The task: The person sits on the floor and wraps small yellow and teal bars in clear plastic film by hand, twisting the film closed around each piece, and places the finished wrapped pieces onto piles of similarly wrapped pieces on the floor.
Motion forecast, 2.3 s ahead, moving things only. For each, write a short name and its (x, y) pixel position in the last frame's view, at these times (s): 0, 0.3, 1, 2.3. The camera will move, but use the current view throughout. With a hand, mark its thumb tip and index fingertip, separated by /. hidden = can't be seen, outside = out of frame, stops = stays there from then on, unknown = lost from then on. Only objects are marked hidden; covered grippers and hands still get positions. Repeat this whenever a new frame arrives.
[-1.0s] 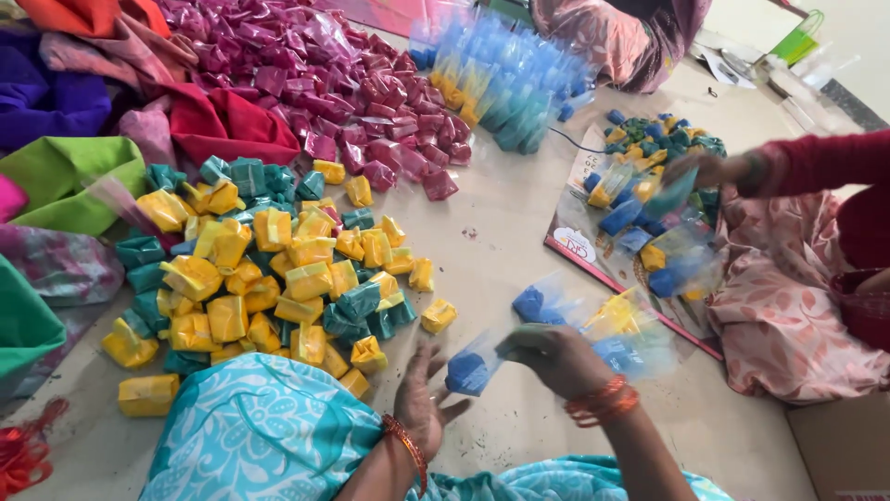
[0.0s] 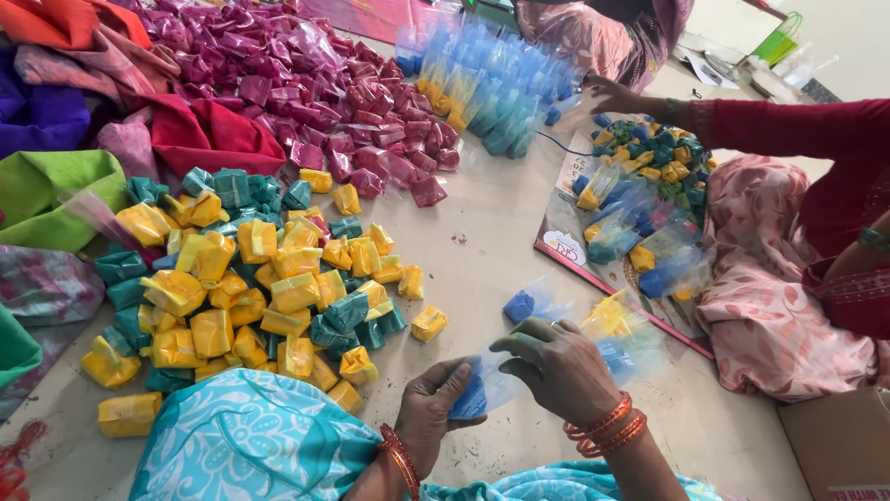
blue bar in clear plastic film: (473, 391) (484, 403) (496, 424) (466, 397)
left hand: (464, 367)/(476, 363) (477, 381)/(487, 375) (483, 404)/(498, 396) (449, 366)/(466, 367)
right hand: (504, 367)/(502, 352) (503, 367)/(510, 359) (493, 368)/(495, 355) (494, 354)/(499, 333)

